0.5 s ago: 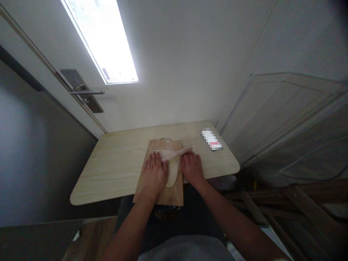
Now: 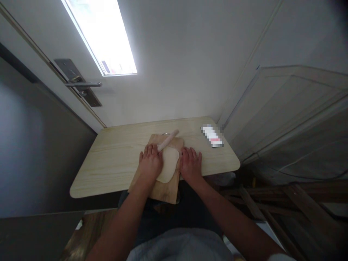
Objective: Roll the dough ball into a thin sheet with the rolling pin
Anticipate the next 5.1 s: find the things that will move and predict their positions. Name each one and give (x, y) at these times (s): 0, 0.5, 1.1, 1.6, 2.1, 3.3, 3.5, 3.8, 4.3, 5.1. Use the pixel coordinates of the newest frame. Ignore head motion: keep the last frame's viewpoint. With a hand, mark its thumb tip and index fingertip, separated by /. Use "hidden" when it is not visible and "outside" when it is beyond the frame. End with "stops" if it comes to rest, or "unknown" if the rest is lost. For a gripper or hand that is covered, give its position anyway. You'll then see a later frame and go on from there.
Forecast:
wooden rolling pin: (163, 145) (167, 146) (172, 147) (175, 148) (174, 144) (175, 144) (175, 148) (177, 153) (177, 151) (176, 144)
left hand: (160, 153)/(157, 146) (164, 149)/(161, 149) (166, 143)/(165, 141) (167, 143)/(169, 138) (165, 134)/(166, 131) (170, 134)/(169, 133) (172, 141)/(172, 138) (175, 152)/(174, 144) (175, 150)/(174, 140) (173, 136)/(169, 132)
right hand: (182, 157)/(181, 150) (179, 164)/(178, 157) (178, 164)/(178, 156) (178, 164)/(178, 157) (178, 164)/(178, 157) (178, 164)/(178, 157) (178, 165)/(178, 157) (178, 165)/(179, 159) (178, 171)/(176, 170) (172, 170)/(173, 171)

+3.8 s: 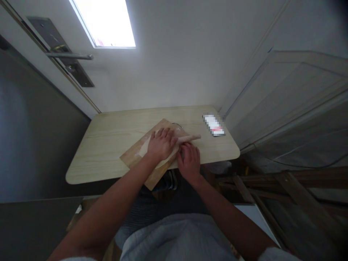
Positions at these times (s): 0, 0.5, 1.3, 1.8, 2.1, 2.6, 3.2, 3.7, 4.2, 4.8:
wooden rolling pin: (178, 141) (178, 139) (176, 132) (177, 133) (175, 128) (177, 133) (175, 131) (176, 131) (174, 127) (171, 124)
left hand: (176, 140)/(175, 132) (176, 137)/(175, 128) (173, 123)/(169, 120) (175, 128)/(172, 121) (170, 115)/(168, 111) (176, 129)/(174, 123) (173, 133)/(171, 128) (176, 132)/(178, 128) (174, 126)/(171, 118) (168, 119)/(166, 116)
right hand: (179, 153)/(180, 147) (179, 159)/(177, 157) (173, 158)/(174, 159) stops

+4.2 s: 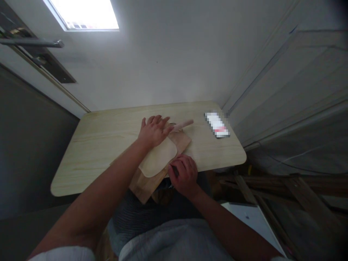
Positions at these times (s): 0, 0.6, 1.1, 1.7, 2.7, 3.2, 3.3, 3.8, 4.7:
wooden rolling pin: (172, 129) (169, 124) (173, 133) (170, 125) (165, 112) (164, 133) (164, 132) (166, 135) hidden
wooden cutting board with metal handle: (151, 156) (151, 156) (151, 156) (151, 156) (157, 150) stops
flat sheet of dough: (156, 154) (156, 154) (156, 154) (156, 154) (157, 148) stops
left hand: (172, 128)/(169, 118) (166, 119)/(164, 115) (175, 134)/(172, 123) (166, 122)/(166, 116) (164, 123)/(162, 116) (164, 138)/(162, 134) (162, 133)/(161, 130) (163, 137)/(158, 129) unknown
right hand: (171, 167)/(171, 167) (170, 167)/(171, 167) (170, 167)/(172, 167) (170, 167)/(171, 167) (159, 174)/(161, 172) (162, 172)/(161, 171) (162, 173)/(161, 172) (186, 148)/(185, 148) (185, 145)/(182, 143)

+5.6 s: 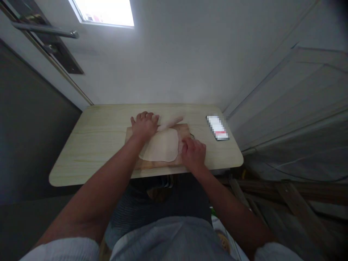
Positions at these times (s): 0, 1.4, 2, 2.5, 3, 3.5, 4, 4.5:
wooden rolling pin: (163, 127) (168, 128) (168, 129) (170, 133) (172, 137) (168, 125) stops
left hand: (158, 120)/(157, 116) (168, 125)/(164, 121) (169, 122)/(164, 118) unknown
right hand: (186, 145)/(183, 141) (186, 145)/(184, 143) (186, 145)/(183, 144) (187, 146)/(184, 144) (182, 159)/(182, 154) (181, 162)/(181, 154) stops

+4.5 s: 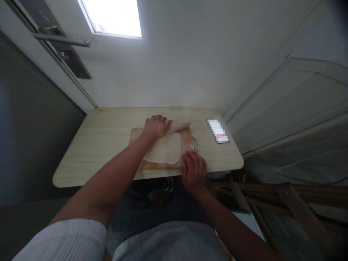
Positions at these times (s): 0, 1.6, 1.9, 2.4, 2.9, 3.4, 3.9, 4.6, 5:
wooden rolling pin: (171, 128) hidden (178, 143) (168, 127) (171, 132) (171, 131) (171, 130) (176, 151) (175, 139)
right hand: (184, 164)/(184, 156) (184, 164)/(184, 156) (184, 164)/(184, 156) (184, 164)/(184, 156) (184, 164)/(184, 156) (184, 164)/(184, 156) (184, 164)/(184, 156) (184, 169)/(186, 158) (183, 171)/(186, 159)

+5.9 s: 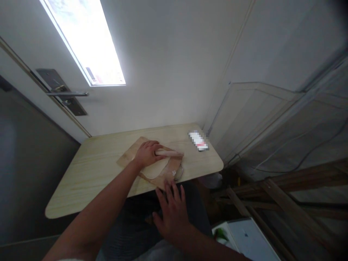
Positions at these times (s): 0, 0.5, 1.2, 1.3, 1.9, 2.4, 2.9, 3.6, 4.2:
wooden rolling pin: (163, 153) (164, 151) (159, 145) (159, 145) (155, 142) (160, 145) (158, 144) (157, 140) (161, 145)
wooden cutting board with metal handle: (152, 162) (158, 160) stops
flat sheet of dough: (152, 160) (159, 156) stops
left hand: (165, 155)/(163, 147) (162, 155)/(160, 151) (162, 147)/(155, 146) (163, 148)/(156, 145) (156, 138)/(153, 137) (166, 147)/(163, 141) (161, 141)/(157, 137) (158, 137)/(154, 137) (164, 143)/(160, 138)
right hand: (152, 214)/(156, 189) (141, 206)/(141, 198) (169, 163)/(169, 161) (168, 165)/(169, 160) (162, 169)/(166, 161) (162, 170)/(166, 161) (168, 164)/(170, 158) (164, 165)/(172, 153) (168, 174)/(174, 160)

